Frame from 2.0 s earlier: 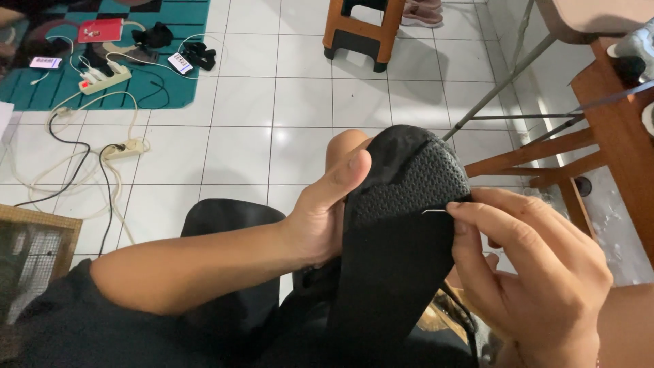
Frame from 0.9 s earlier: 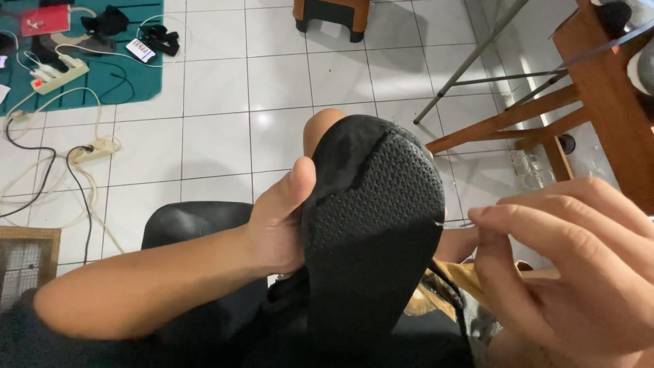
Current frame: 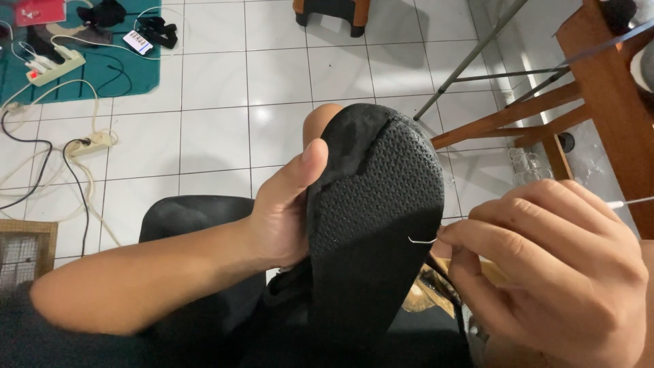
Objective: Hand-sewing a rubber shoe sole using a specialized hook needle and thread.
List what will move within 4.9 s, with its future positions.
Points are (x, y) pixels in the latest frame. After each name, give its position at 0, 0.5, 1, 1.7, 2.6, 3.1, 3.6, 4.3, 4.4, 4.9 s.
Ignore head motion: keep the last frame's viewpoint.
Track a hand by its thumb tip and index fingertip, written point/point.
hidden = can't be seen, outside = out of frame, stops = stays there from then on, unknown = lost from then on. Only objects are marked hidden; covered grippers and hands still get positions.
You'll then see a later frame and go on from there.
double-ended metal hook tool: (547, 215) (549, 214) (561, 214) (543, 214) (550, 210) (550, 214) (543, 211) (552, 208) stops
left hand: (320, 146)/(336, 166) (322, 141)/(351, 145) (321, 136)/(359, 133) (327, 137)/(362, 133) (322, 133)/(384, 146) (323, 134)/(382, 150) (324, 134)/(383, 146) (329, 135)/(387, 143) (333, 146)/(384, 143) (349, 173)/(393, 169)
right hand: (445, 228)/(450, 236) (440, 223)/(451, 231) (442, 225)/(462, 227) (435, 220)/(447, 226) (453, 218)/(450, 225) (455, 222)/(452, 226) (448, 221)/(443, 222) (446, 223)/(445, 221) (449, 222)/(449, 222) (440, 234)/(451, 225)

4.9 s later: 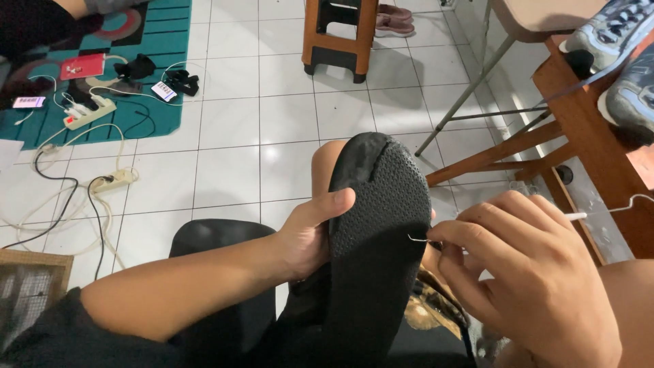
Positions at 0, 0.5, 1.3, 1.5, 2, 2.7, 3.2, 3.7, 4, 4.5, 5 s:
black rubber-soled sandal: (375, 248) (368, 241) (366, 235) (366, 233) (369, 236) (369, 238) (371, 238) stops
double-ended metal hook tool: (525, 224) (520, 225) (507, 224) (510, 220) (531, 225) (517, 229) (549, 232) (522, 234) (520, 233) (516, 233) (519, 241)
left hand: (349, 196)/(388, 194) (345, 190)/(389, 197) (342, 188)/(387, 191) (341, 184)/(383, 184) (342, 188)/(373, 166) (345, 188)/(387, 186) (344, 191)/(390, 193) (347, 191)/(393, 193) (350, 191)/(394, 190) (350, 186)/(394, 187) (351, 185)/(394, 189)
right hand: (430, 248)/(439, 240) (435, 241)/(439, 239) (421, 234)/(427, 236) (418, 234)/(427, 234) (442, 226)/(446, 234) (439, 233)/(434, 239) (461, 229)/(457, 232) (437, 243)/(441, 241) (431, 241)/(440, 241) (439, 230)/(436, 241) (434, 231)/(435, 243)

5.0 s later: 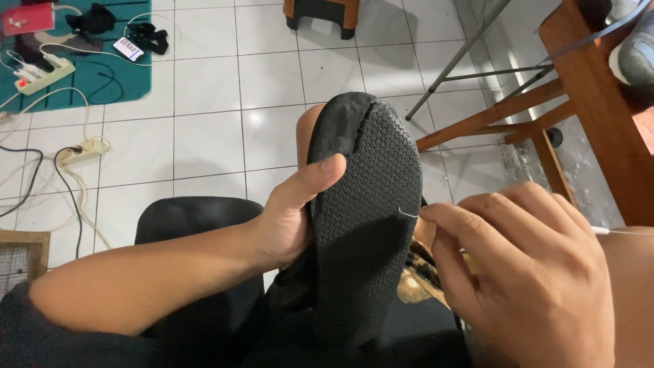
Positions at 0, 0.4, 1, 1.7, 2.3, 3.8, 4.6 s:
black rubber-soled sandal: (365, 217) (363, 218) (364, 219) (367, 217) (363, 214) (352, 196) (353, 199)
double-ended metal hook tool: (533, 225) (576, 204) (546, 220) (541, 223) (461, 221) (513, 215) (484, 212)
left hand: (338, 161)/(389, 163) (336, 169)/(388, 166) (336, 168)/(387, 157) (336, 165)/(360, 136) (345, 160)/(403, 173) (309, 129)/(363, 135) (316, 130)/(372, 135)
right hand: (434, 213)/(435, 227) (496, 196)/(473, 201) (447, 213)/(449, 218) (432, 227)/(438, 224) (402, 229)/(371, 229) (415, 219)/(419, 219) (417, 212)/(400, 218)

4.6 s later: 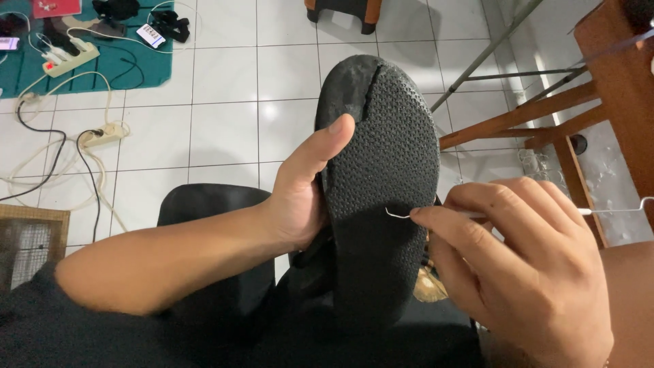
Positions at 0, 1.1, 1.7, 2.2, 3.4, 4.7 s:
black rubber-soled sandal: (378, 192) (369, 194) (386, 208) (597, 265) (562, 356) (627, 345)
double-ended metal hook tool: (516, 214) (615, 189) (604, 272) outside outside outside
left hand: (346, 120)/(402, 128) (325, 115)/(375, 133) (371, 127)/(405, 141) (643, 173)/(650, 223) (551, 336)/(588, 341) (623, 335)/outside
right hand: (443, 209)/(425, 215) (535, 174)/(519, 181) (593, 252)/(585, 250) outside/(650, 361) outside outside

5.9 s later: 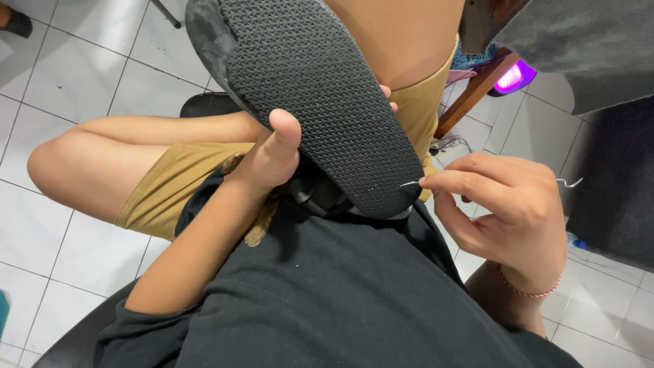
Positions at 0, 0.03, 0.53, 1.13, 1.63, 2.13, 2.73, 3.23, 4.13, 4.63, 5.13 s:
black rubber-soled sandal: (317, 100) (317, 100) (316, 101) (310, 102) (306, 99) (304, 99) (168, 114) outside outside outside outside
double-ended metal hook tool: (488, 183) (489, 183) (484, 180) (477, 182) (474, 178) (466, 169) (413, 139) hidden outside outside outside
left hand: (258, 113)/(334, 96) (251, 117)/(319, 101) (249, 128)/(306, 113) (271, 122)/(372, 96) (271, 114)/(373, 95) (278, 114)/(377, 94) (86, 105)/(153, 24) outside outside outside unknown
right hand: (441, 173)/(427, 185) (440, 173)/(427, 185) (437, 172)/(425, 184) (431, 173)/(418, 184) (423, 171)/(414, 182) (421, 159)/(411, 172) (361, 149)/(344, 149) unknown

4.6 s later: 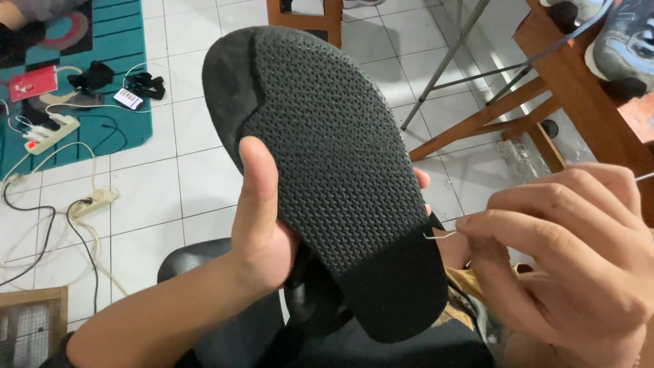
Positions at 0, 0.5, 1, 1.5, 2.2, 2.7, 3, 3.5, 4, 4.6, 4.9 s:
black rubber-soled sandal: (329, 182) (314, 173) (319, 180) (317, 166) (318, 148) (318, 157) (317, 159) (322, 160) (323, 160) stops
double-ended metal hook tool: (557, 202) (522, 213) (516, 211) (511, 221) (521, 225) (491, 224) (493, 220) (493, 219) (484, 224) (476, 223) (475, 223)
left hand: (245, 148)/(337, 101) (242, 117)/(345, 107) (250, 115)/(348, 108) (261, 112)/(354, 109) (255, 127)/(329, 92) (255, 126)/(327, 92) (261, 128)/(336, 98) (269, 129)/(330, 99) (269, 128)/(334, 99) (278, 145)/(310, 100) (283, 159)/(293, 110)
right hand: (467, 218)/(467, 224) (455, 230)/(436, 236) (459, 223)/(437, 225) (455, 229)/(432, 231) (442, 244)/(432, 248) (426, 235)/(415, 239) (436, 222)/(414, 237) (430, 219)/(416, 235) (420, 225)/(410, 241) (418, 229)/(404, 239) (418, 226)/(403, 238)

